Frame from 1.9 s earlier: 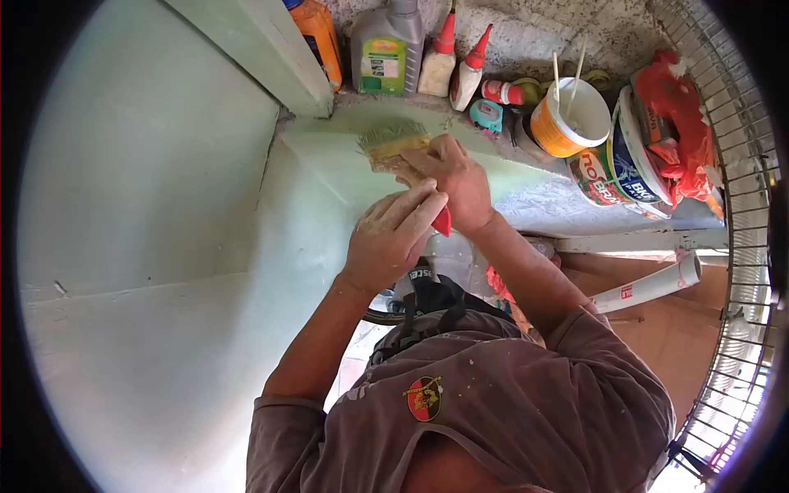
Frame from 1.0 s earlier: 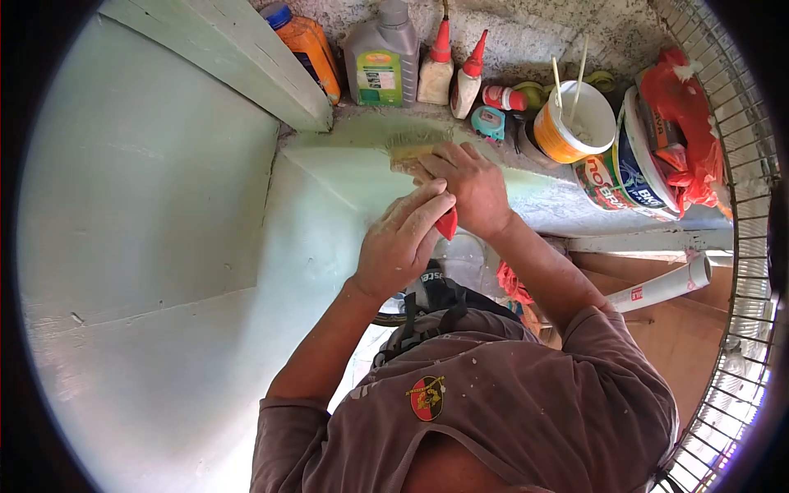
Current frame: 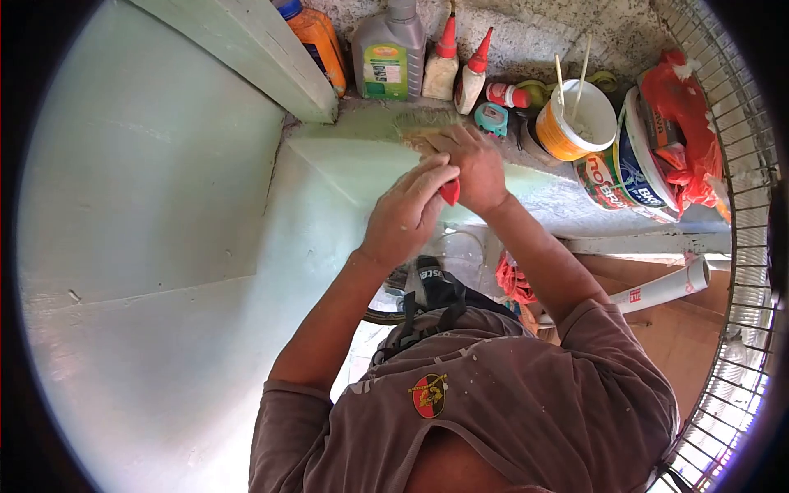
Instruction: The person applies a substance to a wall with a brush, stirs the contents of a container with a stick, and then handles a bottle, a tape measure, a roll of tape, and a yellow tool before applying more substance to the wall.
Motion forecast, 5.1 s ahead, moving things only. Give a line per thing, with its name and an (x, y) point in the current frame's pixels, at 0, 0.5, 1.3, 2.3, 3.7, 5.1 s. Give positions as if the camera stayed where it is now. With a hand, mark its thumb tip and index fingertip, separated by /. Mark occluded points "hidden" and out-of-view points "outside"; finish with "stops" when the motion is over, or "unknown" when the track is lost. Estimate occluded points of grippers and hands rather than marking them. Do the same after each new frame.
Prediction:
wooden paintbrush with red handle tip: (429, 147) (414, 167) (360, 161) (413, 141) (430, 180) (400, 182)
small orange and white tub: (576, 121) (576, 121) (576, 121) (576, 121) (578, 121) (464, 252)
left hand: (443, 197)/(452, 170) (432, 216)/(426, 186) (378, 198)/(364, 178) (424, 188)/(417, 165) (445, 212)/(440, 198) (397, 192)/(391, 180)
right hand: (435, 164)/(430, 141) (419, 183)/(408, 159) (370, 175)/(356, 154) (409, 167)/(402, 144) (571, 153)/(578, 143) (485, 303)/(473, 301)

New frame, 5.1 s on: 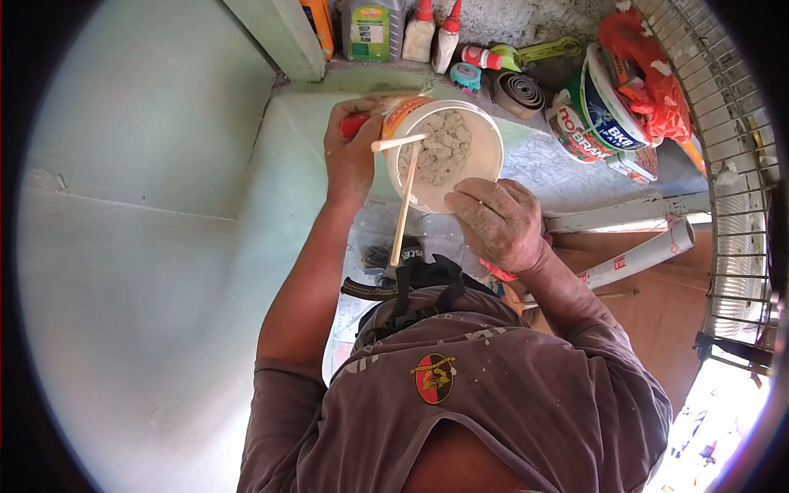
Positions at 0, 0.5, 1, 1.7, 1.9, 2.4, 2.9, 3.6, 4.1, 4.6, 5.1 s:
wooden paintbrush with red handle tip: (381, 107) (380, 110) (384, 115) (387, 112) (375, 115) (349, 115) (363, 114) (369, 102) (362, 105) (329, 95) hidden
small orange and white tub: (441, 153) (459, 212) (495, 242) (504, 219) (473, 223) (411, 221) (383, 205) stops
white squeeze bottle with red nozzle: (445, 42) (445, 42) (445, 42) (445, 42) (445, 42) (445, 42) (445, 42) (445, 42) (449, 42) (421, 181) (420, 216)
left hand: (378, 115)/(373, 107) (372, 117)/(373, 108) (363, 130)/(365, 112) (354, 135)/(366, 117) (345, 138)/(356, 122) (308, 141)/(319, 130) (323, 140)/(326, 129) (344, 132)/(339, 123) (336, 133)/(331, 123) (306, 122)/(299, 110) (278, 141)/(289, 123)
right hand: (467, 214)/(453, 200) (473, 244)/(473, 237) (498, 257)/(500, 258) (507, 232)/(509, 229) (479, 235)/(481, 234) (420, 232)/(420, 231) (396, 225)/(395, 222) (464, 44)/(466, 39) (443, 14)/(456, 15) (420, 161)/(419, 155) (417, 214)/(417, 213)

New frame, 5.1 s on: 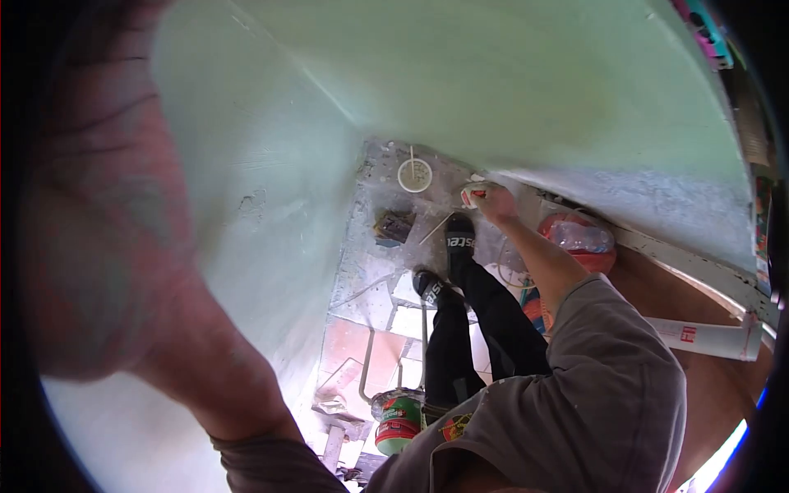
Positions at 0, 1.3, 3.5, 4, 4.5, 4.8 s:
white squeeze bottle with red nozzle: (472, 195) (421, 175) stops

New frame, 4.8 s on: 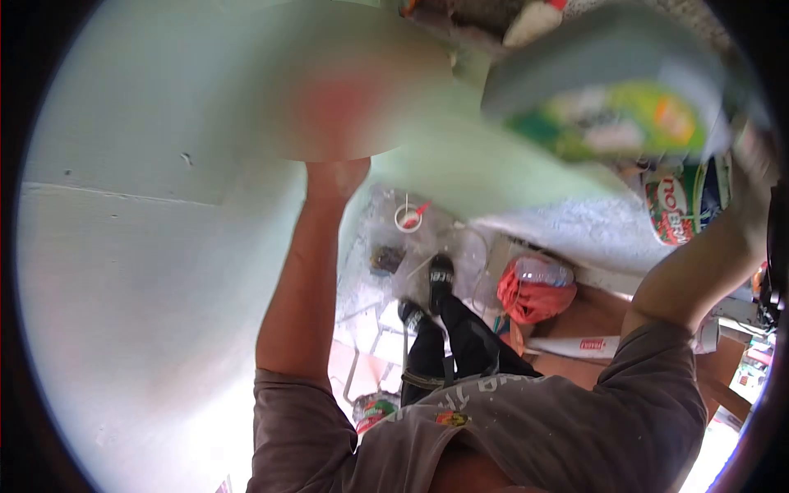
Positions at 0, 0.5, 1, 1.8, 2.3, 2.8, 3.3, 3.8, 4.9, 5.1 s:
wooden paintbrush with red handle tip: hidden hidden hidden (419, 62) (453, 50) (427, 61) (365, 96) hidden (422, 55) (422, 55)
square beige squeeze bottle with red nozzle: (535, 21) (535, 21) (535, 21) (535, 21) (539, 21) (571, 134) (458, 218) (441, 206) (477, 204) (491, 203)
grey oil jug with green label: (610, 92) (452, 231) (438, 222) stops
left hand: (379, 83)/(375, 73) (361, 110)/(362, 91) (349, 127)/(355, 109) (396, 98)/(387, 78) (446, 79)/(440, 64) (411, 96)/(397, 71) (380, 112)/(375, 85) (362, 215)/(361, 198) (393, 235)/(395, 222) (449, 206)/(451, 184)
right hand: (695, 85)/(692, 53) (457, 240)/(460, 225) (445, 229)/(446, 220) (570, 44)/(585, 29) outside (611, 103)/(618, 94) (465, 210)/(471, 207) (444, 203)/(449, 201) (449, 223)/(454, 207) (500, 211)/(503, 187)

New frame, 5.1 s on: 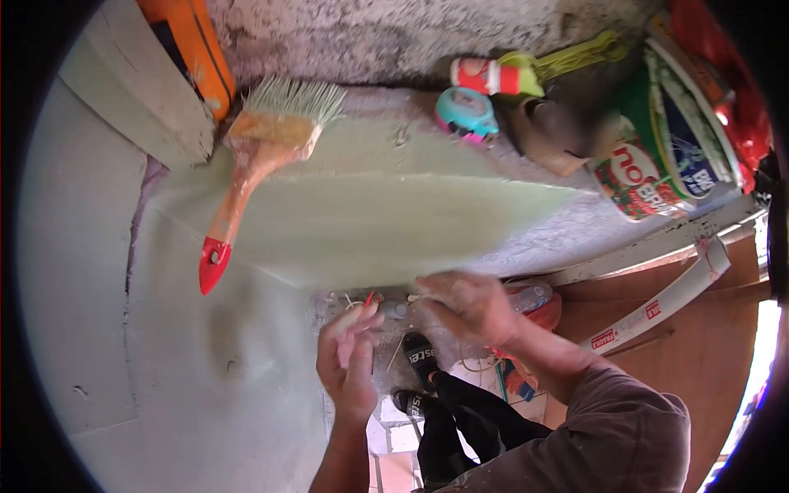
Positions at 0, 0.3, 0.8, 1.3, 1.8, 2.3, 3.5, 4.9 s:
turquoise tape measure: (466, 113) (466, 113) (483, 117) (452, 186) (399, 326) (369, 343) (420, 324) (420, 324)
small red and white bottle: (486, 76) (486, 76) (479, 73) (593, 74) (519, 266) (430, 314) (438, 309) (438, 309)
yellow-green plastic scissor scoop: (549, 65) (549, 65) (549, 65) (549, 65) (549, 65) hidden hidden (562, 54)
brown coiled roll of tape: (555, 132) (555, 132) (555, 132) (555, 132) (555, 132) hidden hidden (531, 137)
left hand: (362, 339)/(355, 308) (490, 174)/(475, 125) (492, 134)/(477, 88) (497, 227)/(451, 142) (419, 344)/(385, 309) (382, 345)/(365, 335) (419, 354)/(415, 342) (524, 56)/(517, 46)
right hand: (432, 304)/(423, 277) (552, 81)/(546, 43) (506, 77)/(489, 58) (607, 95)/(596, 51) (533, 283)/(519, 250) (432, 312)/(431, 306) (426, 316)/(428, 305) (558, 81)/(562, 82)

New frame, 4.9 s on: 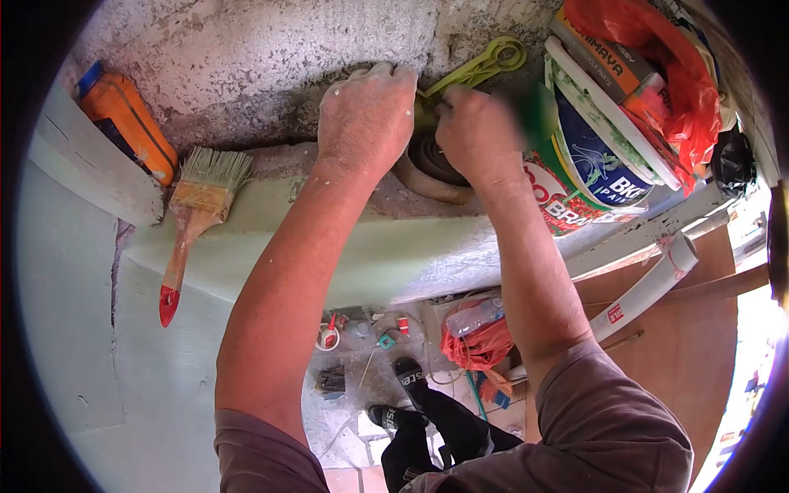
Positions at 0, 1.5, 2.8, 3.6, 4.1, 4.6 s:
yellow-green plastic scissor scoop: (459, 76) (316, 367) (370, 335) hidden hidden hidden
brown coiled roll of tape: (434, 166) (432, 247) (376, 317) hidden hidden hidden
left hand: (403, 93)/(396, 84) (319, 396)/(316, 396) (380, 359)/(368, 350) (418, 305)/(423, 272) (564, 251)/(549, 159) (415, 352)/(398, 304)
right hand: (448, 108)/(455, 108) (414, 269)/(406, 201) (388, 332)/(393, 318) (566, 295)/(583, 265) (689, 88)/(687, 37) (696, 101)/(694, 29)

